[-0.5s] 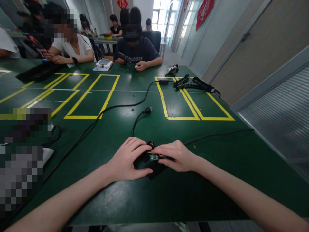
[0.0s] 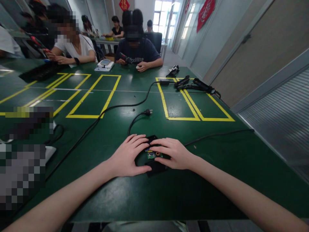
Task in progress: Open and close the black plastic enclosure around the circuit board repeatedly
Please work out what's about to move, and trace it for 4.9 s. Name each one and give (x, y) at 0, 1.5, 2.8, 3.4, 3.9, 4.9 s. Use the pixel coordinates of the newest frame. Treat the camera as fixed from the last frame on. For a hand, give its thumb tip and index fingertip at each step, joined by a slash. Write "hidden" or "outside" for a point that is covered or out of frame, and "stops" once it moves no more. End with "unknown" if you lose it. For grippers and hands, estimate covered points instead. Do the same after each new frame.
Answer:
circuit board with attached power cord: (154, 154) (151, 144) (151, 148) (151, 147) (152, 147) (152, 152)
black plastic enclosure bottom half: (155, 168) (155, 168) (152, 152) (151, 151) (152, 151) (153, 155)
left hand: (151, 169)/(153, 146) (140, 142)/(145, 140) (141, 146)/(145, 147) (141, 146)/(143, 147) (145, 150)/(146, 142) (145, 155)/(149, 148)
right hand: (155, 158)/(150, 151) (164, 143)/(163, 143) (160, 147)/(160, 146) (161, 145)/(161, 148) (160, 142)/(158, 141) (160, 146)/(153, 143)

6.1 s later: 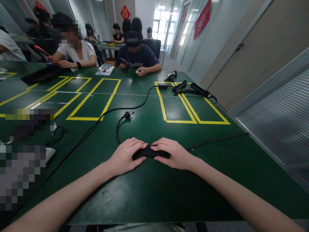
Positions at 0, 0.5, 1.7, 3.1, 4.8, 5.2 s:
black plastic enclosure top half: (151, 150) (151, 151) (154, 157) (154, 153) (210, 114) (213, 117)
black plastic enclosure bottom half: (151, 155) (151, 155) (155, 160) (154, 159) (203, 121) (205, 121)
left hand: (144, 157)/(147, 149) (143, 157)/(147, 149) (153, 162)/(154, 150) (149, 158)/(152, 149) (147, 159)/(150, 155) (147, 159)/(150, 155)
right hand: (155, 158)/(151, 153) (154, 160)/(151, 152) (154, 162)/(155, 155) (155, 164)/(159, 153) (212, 114)/(210, 119) (215, 118)/(214, 118)

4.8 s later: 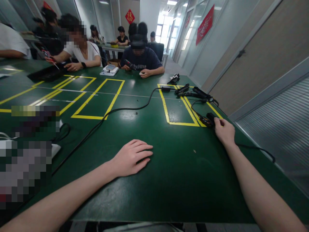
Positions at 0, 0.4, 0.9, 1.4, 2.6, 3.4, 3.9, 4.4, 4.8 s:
circuit board with attached power cord: (207, 121) (210, 122) (212, 123) (211, 122) hidden (156, 158) (154, 154) (155, 154) (155, 151)
black plastic enclosure top half: (211, 117) (214, 120) hidden hidden hidden hidden (151, 139) stops
black plastic enclosure bottom half: (205, 124) (207, 124) (204, 122) (204, 122) hidden (158, 171) stops
left hand: (150, 159)/(153, 155) (150, 158)/(153, 155) (150, 159)/(153, 156) (149, 160)/(153, 157) (150, 160)/(153, 159) (152, 165)/(156, 151) (154, 167)/(154, 143) (150, 159)/(150, 150) (144, 150)/(146, 150)
right hand: (214, 117)/(212, 122) (217, 121)/(216, 122) (204, 123)/(208, 124) (203, 121)/(207, 124) unknown

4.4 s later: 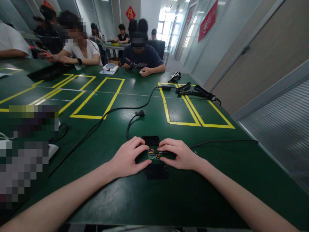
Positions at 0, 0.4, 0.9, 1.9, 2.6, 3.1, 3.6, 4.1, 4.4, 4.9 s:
circuit board with attached power cord: (154, 155) (155, 152) (156, 166) (156, 171) (156, 159) (156, 156) (155, 153) stops
black plastic enclosure bottom half: (157, 172) (157, 172) (157, 172) (156, 164) (156, 154) (155, 152) (155, 155) stops
left hand: (149, 160)/(149, 151) (144, 151)/(145, 150) (145, 163)/(147, 165) (145, 167)/(146, 169) (145, 158)/(147, 158) (145, 154)/(147, 154) (145, 155)/(146, 153) (147, 156)/(147, 151) (146, 157)/(147, 151) (145, 153)/(148, 152)
right hand: (161, 157)/(159, 154) (163, 152)/(161, 152) (163, 165)/(164, 168) (164, 169)/(166, 173) (162, 158)/(161, 160) (163, 157)/(162, 156) (161, 157)/(161, 154) (161, 158)/(161, 156) (162, 155)/(161, 154) (161, 155)/(160, 153)

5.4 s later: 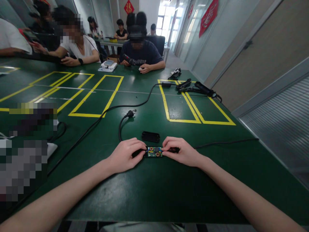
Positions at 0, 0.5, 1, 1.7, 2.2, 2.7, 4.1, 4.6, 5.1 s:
black plastic enclosure top half: (151, 137) (151, 137) (151, 137) (151, 137) (151, 137) (154, 144) (155, 153) (155, 151) (156, 154)
left hand: (144, 152)/(147, 153) (144, 150)/(147, 151) (143, 150)/(146, 151) (144, 151)/(144, 154) (147, 160)/(147, 132) (145, 158)/(150, 134) (146, 158)/(147, 151) (147, 156)/(148, 149) (150, 158)/(151, 152)
right hand: (161, 153)/(165, 156) (162, 152)/(161, 154) (161, 152)/(160, 154) (163, 155)/(162, 156) (160, 145)/(154, 132) (160, 145)/(155, 140) (160, 145)/(159, 153) (158, 159)/(151, 148) (156, 160)/(154, 153)

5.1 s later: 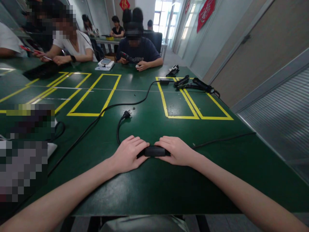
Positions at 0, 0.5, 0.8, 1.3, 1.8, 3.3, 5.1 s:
black plastic enclosure top half: (155, 150) (155, 152) (157, 153) (154, 150) (153, 149) (239, 108) hidden
black plastic enclosure bottom half: (155, 155) (155, 156) (156, 157) (156, 156) (153, 154) (237, 111) (207, 117)
left hand: (149, 155)/(150, 149) (152, 158)/(151, 150) (153, 158)/(153, 150) (154, 155)/(148, 153) (152, 155)/(147, 149) (148, 161)/(156, 155) (148, 161)/(152, 158)
right hand: (156, 156)/(154, 150) (155, 159)/(154, 151) (155, 158)/(153, 149) (159, 152)/(150, 145) (153, 158)/(149, 146) (228, 107)/(231, 113) (210, 118)/(213, 116)

